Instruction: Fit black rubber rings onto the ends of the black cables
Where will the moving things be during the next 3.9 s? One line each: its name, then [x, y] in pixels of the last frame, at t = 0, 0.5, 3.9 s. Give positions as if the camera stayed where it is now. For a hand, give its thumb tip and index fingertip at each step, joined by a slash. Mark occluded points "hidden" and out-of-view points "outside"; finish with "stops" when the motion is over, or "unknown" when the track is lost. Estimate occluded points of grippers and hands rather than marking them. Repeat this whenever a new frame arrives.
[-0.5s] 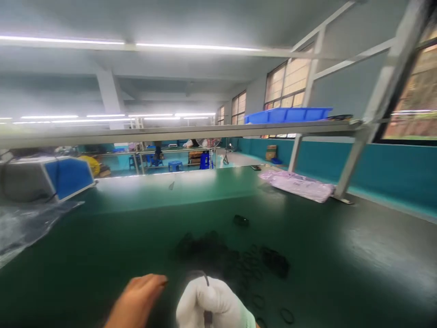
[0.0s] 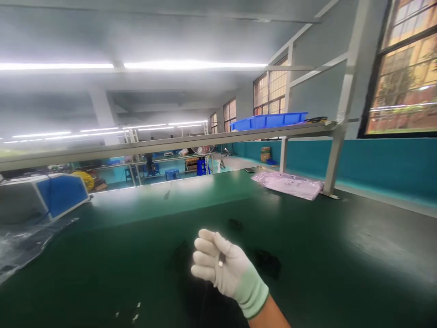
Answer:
black cable with metal connectors: [220, 261] outside outside
right hand: [215, 233]/[206, 238] outside [145, 322]/[140, 317]

